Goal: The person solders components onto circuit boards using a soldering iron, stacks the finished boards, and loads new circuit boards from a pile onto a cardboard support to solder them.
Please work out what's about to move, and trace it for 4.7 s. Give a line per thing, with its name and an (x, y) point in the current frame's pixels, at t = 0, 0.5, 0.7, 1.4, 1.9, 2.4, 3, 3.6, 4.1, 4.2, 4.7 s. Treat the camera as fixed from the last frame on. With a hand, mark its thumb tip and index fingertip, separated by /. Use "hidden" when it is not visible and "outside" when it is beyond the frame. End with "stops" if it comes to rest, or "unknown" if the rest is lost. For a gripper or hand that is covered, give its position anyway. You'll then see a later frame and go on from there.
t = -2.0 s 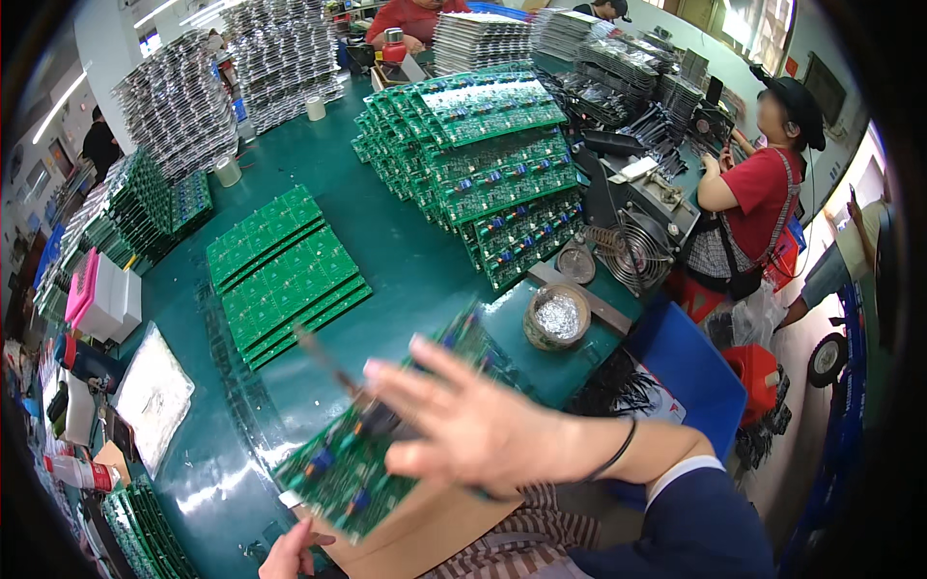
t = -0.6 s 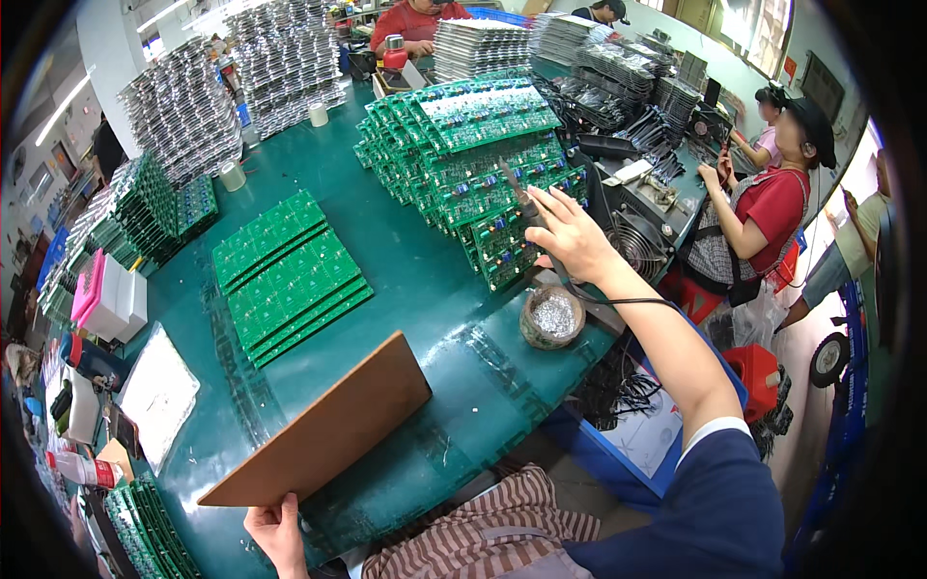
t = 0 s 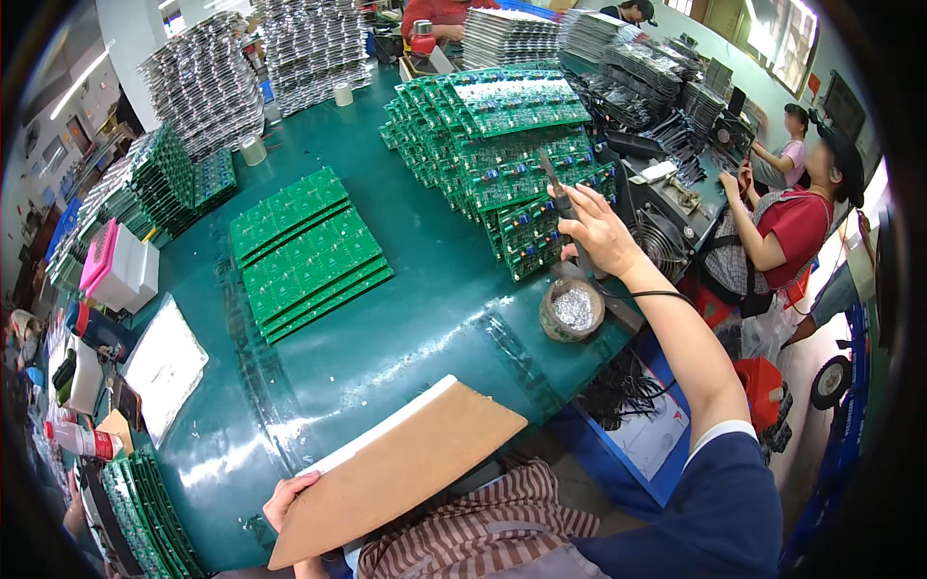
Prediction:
soldering iron: (568, 214) (584, 280) (460, 306) (392, 200) (395, 207) (416, 221) (474, 362) (495, 415) (452, 479) (408, 505) (383, 506)
brown cardboard support: (398, 466) (369, 402) (292, 316) (294, 230) (300, 234) (298, 246) (404, 487) (407, 495) stops
green circuit board panel: (311, 265) (311, 265) hidden hidden hidden hidden (366, 439) (380, 446) (365, 457) (367, 456) (372, 454)
thin solder wire: hidden hidden hidden hidden hidden (219, 277) (290, 516) hidden hidden hidden (312, 509)
left hand: (314, 489)/(309, 476) (306, 462)/(301, 462) (267, 419)/(265, 407) (251, 279)/(243, 278) (259, 283)/(247, 286) (254, 303)/(251, 303) (297, 497)/(291, 488) (332, 546)/(321, 503) (314, 516)/(310, 506) (306, 504)/(305, 499) (312, 500)/(309, 501)
right hand: (566, 248)/(562, 224) (524, 328)/(561, 301) (414, 352)/(450, 326) (364, 209)/(377, 194) (366, 214)/(382, 200) (379, 232)/(397, 212) (463, 409)/(478, 383) (516, 458)/(496, 438) (468, 525)/(449, 459) (414, 523)/(401, 482) (383, 508)/(373, 493)

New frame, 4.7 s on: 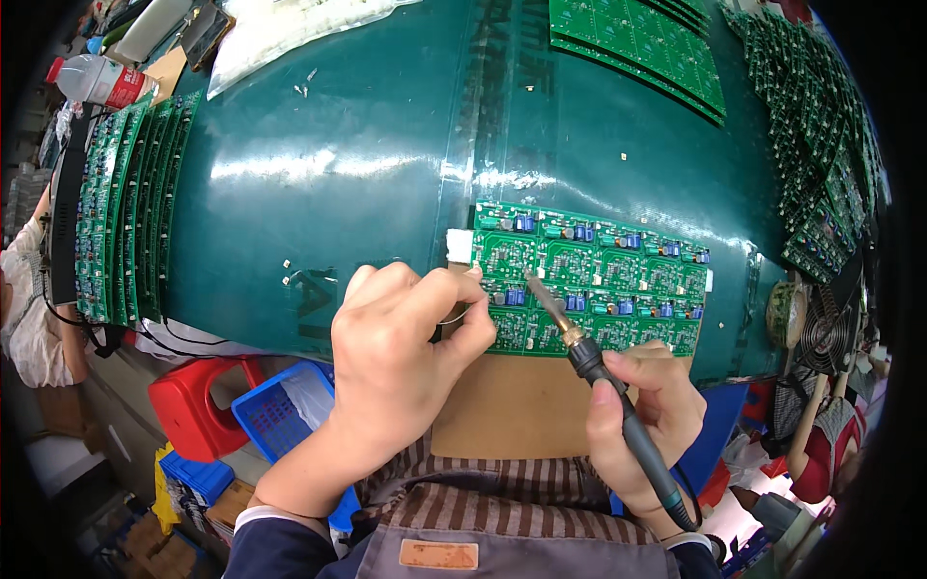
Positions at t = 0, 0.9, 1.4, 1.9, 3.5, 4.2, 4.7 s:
soldering iron: (605, 388) (595, 393) (657, 387) (645, 383) (714, 390) (732, 388) (734, 382)
thin solder wire: (455, 317) (497, 291) (560, 301) (559, 297) (532, 324) (567, 343) (568, 352)
left hand: (461, 301)/(465, 302) (470, 303)/(481, 293) (525, 325)/(541, 320) (531, 310)/(546, 301) (625, 312)/(642, 303) (646, 326)/(666, 319) (659, 309)/(673, 304)
right hand: (592, 388)/(611, 362) (574, 388)/(596, 358) (636, 395)/(669, 369) (626, 389)/(656, 369) (700, 390)/(723, 374) (720, 392)/(740, 380) (723, 383)/(742, 369)

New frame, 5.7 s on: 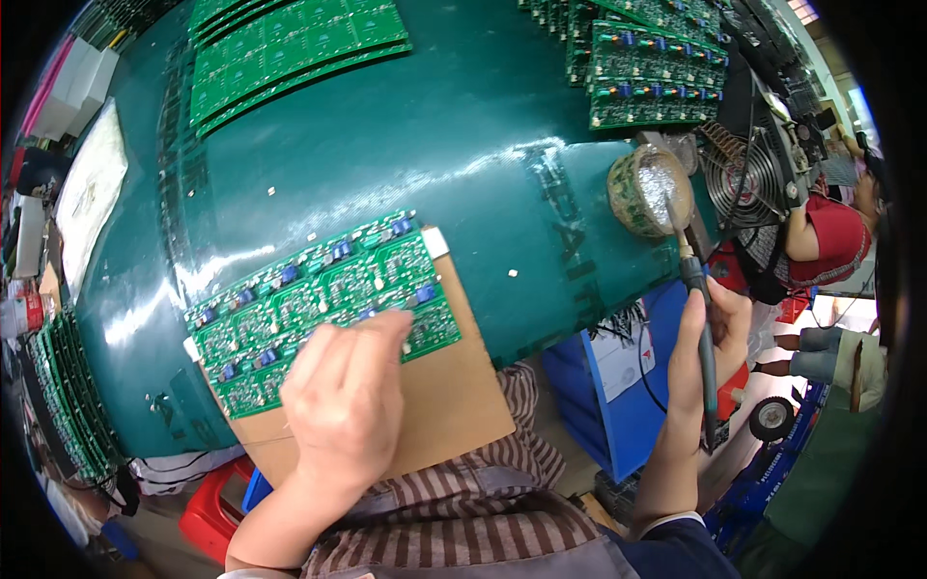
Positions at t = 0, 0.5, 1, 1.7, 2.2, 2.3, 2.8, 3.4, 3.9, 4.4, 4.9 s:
soldering iron: (698, 304) (560, 411) (550, 415) (498, 433) (481, 455) (462, 459) (436, 459) (385, 472) (379, 473) (354, 485) (331, 487)
thin solder wire: (296, 417) (298, 427) (297, 430) (276, 444) (250, 453) (248, 452) (249, 451) (299, 390) (304, 391) (253, 405) (264, 405)
left hand: (388, 336)/(396, 325) (411, 358)/(415, 346) (410, 373)/(427, 346) (372, 394)/(378, 370) (330, 402)/(331, 385) (325, 404)/(325, 389) (333, 413)/(334, 389) (291, 418)/(284, 404) (298, 423)/(292, 402) (252, 424)/(244, 414) (265, 432)/(253, 416)
right hand: (690, 298)/(704, 284) (544, 417)/(561, 394) (538, 423)/(556, 401) (486, 438)/(500, 419) (470, 458)/(481, 441) (454, 461)/(465, 444) (430, 464)/(434, 446) (382, 475)/(377, 456) (377, 477)/(373, 463) (353, 489)/(350, 472) (329, 487)/(325, 473)

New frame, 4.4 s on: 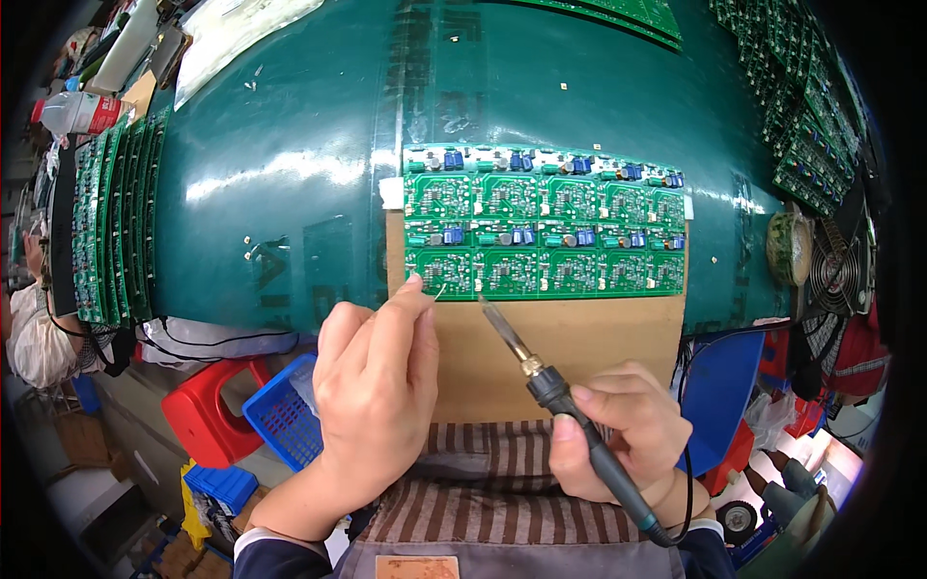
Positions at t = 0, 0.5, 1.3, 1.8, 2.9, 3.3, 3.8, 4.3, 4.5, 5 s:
soldering iron: (568, 411) (531, 412) (572, 189) (522, 190) hidden (851, 132) (713, 11) (683, 13) (683, 15) (691, 25)
brown cardboard support: (539, 308) (539, 308) (539, 308) (539, 309) (502, 171) (525, 45) outside outside outside outside
green circuit board panel: (547, 226) (547, 226) (539, 221) (523, 217) hidden hidden hidden hidden hidden hidden
left hand: (418, 316)/(426, 299) (424, 331)/(430, 306) (416, 329)/(424, 313) (347, 348)/(369, 324) (408, 196)/(374, 143) (381, 102)/(385, 74) outside outside outside outside
right hand: (553, 418)/(580, 393) (518, 413)/(542, 392) (534, 324)/(563, 209) (514, 290)/(516, 187) unknown

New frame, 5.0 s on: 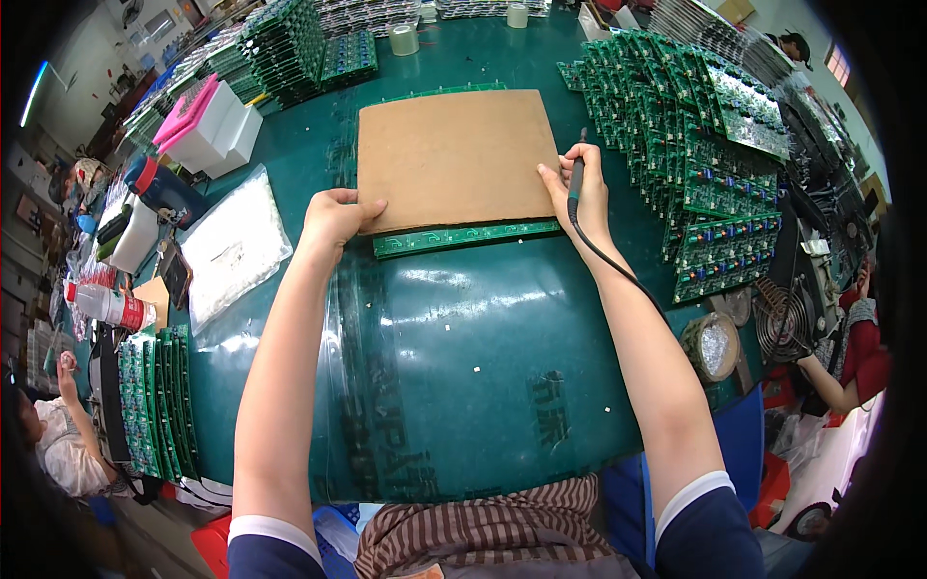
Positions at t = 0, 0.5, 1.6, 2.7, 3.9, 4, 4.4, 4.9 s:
soldering iron: (577, 174) (601, 197) (594, 434) (456, 515) (489, 511) (486, 508) (515, 513) (531, 503)
brown cardboard support: (458, 159) (458, 169) (474, 486) stops
thin solder wire: hidden hidden hidden (384, 453) (425, 453) (426, 453) (443, 451) (465, 447)
left hand: (386, 198)/(370, 196) (371, 221)/(363, 215) (352, 496)/(366, 466) (372, 460)/(368, 457) (409, 458)/(410, 454) (411, 458)/(412, 453) (414, 461)/(419, 457) (447, 457)/(452, 453)
right hand: (540, 166)/(568, 155) (550, 191)/(583, 177) (579, 469)/(587, 463) (446, 513)/(456, 500) (481, 513)/(488, 497) (480, 512)/(487, 497) (506, 517)/(515, 503) (519, 507)/(532, 491)

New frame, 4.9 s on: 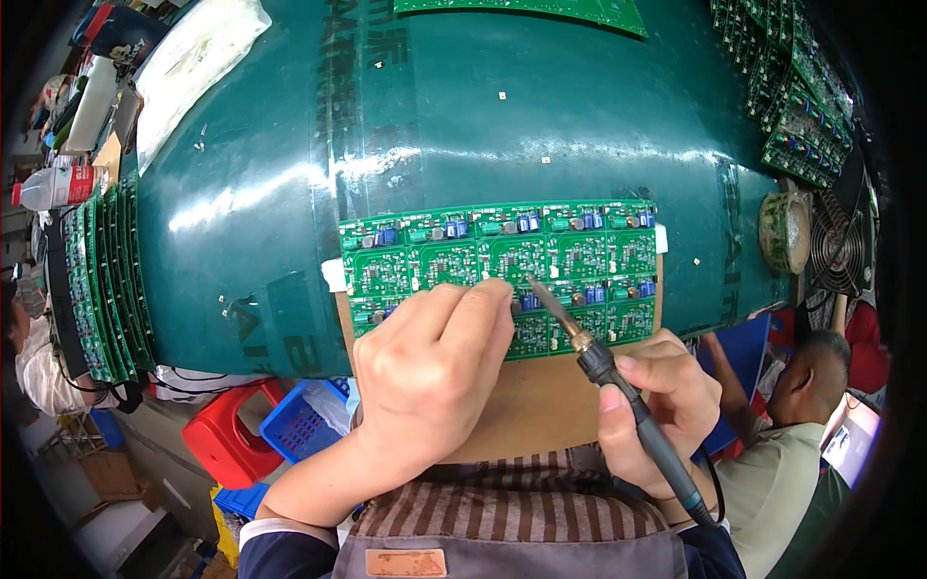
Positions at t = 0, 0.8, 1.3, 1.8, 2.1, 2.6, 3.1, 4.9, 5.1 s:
soldering iron: (617, 388) (666, 378) (658, 378) (795, 347) (774, 334) (716, 359) (710, 365) (645, 437) (649, 445)
thin solder wire: (519, 289) hidden hidden hidden hidden (460, 335) (461, 330) (428, 382) (422, 382)
left hand: (487, 305)/(499, 297) (539, 302)/(554, 293) (543, 302)/(562, 283) (527, 297)/(536, 285) (561, 299)/(578, 289) (593, 287)/(603, 284) (600, 289)/(616, 277) (537, 360)/(561, 350) (537, 372)/(557, 362)
right hand: (597, 392)/(623, 368) (649, 383)/(675, 363) (645, 384)/(669, 362) (788, 336)/(795, 324) (769, 338)/(780, 325) (702, 356)/(716, 338) (697, 370)/(716, 348) (632, 436)/(652, 422) (632, 447)/(653, 431)

